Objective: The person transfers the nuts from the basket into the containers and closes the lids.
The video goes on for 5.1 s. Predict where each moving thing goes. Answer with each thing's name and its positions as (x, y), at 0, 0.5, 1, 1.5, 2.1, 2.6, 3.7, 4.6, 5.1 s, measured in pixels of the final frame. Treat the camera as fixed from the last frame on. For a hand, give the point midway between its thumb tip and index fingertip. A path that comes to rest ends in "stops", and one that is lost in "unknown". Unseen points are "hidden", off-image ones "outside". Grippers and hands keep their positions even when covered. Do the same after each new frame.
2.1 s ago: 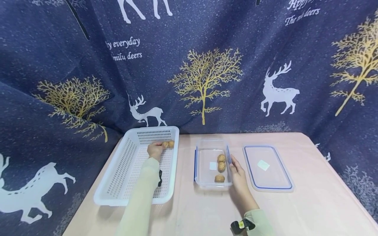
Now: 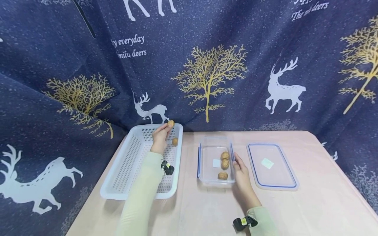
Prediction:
brown walnut: (171, 124) (180, 119) (195, 118) (209, 131) (219, 145) (222, 153) (218, 166) stops
left hand: (169, 125) (177, 120) (192, 120) (206, 133) (217, 148) (220, 155) (217, 146) (194, 118) (175, 120)

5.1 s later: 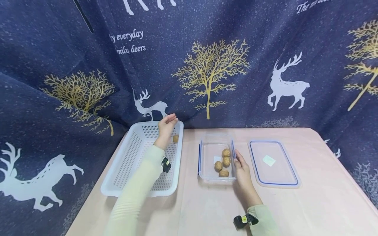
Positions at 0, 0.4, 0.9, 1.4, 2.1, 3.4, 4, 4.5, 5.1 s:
brown walnut: (175, 139) (175, 139) (175, 139) (176, 139) (175, 140) (171, 128) (174, 120) (186, 115) (208, 118)
left hand: (175, 117) (172, 127) (172, 135) (176, 138) (174, 141) (169, 129) (172, 121) (184, 115) (206, 118)

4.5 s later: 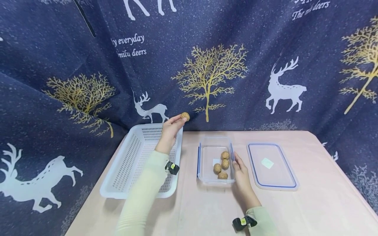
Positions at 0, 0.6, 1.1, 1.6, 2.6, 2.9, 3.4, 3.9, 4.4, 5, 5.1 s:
brown walnut: (185, 117) (207, 120) (217, 135) (218, 146) (219, 154) (219, 161) stops
left hand: (183, 117) (205, 120) (215, 136) (218, 148) (219, 155) (218, 154) (218, 149) (231, 148) (248, 150) (259, 165) (258, 166)

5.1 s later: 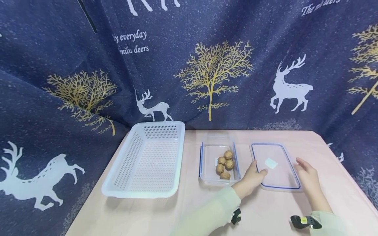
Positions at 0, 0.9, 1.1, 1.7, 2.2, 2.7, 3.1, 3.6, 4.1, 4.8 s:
clear plastic lid with blue seal: (275, 167) (276, 166) (276, 166) (272, 157) (262, 147) (247, 145) (236, 145) (226, 138) (226, 135) (223, 132)
right hand: (300, 161) (296, 164) (296, 163) (291, 155) (281, 146) (264, 144) (253, 143) (244, 138) (247, 132) (245, 131)

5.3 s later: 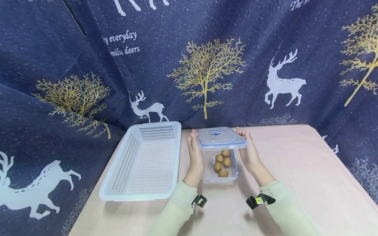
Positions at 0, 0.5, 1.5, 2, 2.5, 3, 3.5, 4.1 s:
clear plastic lid with blue seal: (221, 138) (224, 140) (218, 152) (217, 155) stops
left hand: (195, 135) (197, 136) (200, 147) (199, 151) (199, 152) (197, 156) stops
right hand: (242, 132) (240, 135) (234, 144) (233, 147) (233, 148) (234, 153) (237, 155) (234, 154)

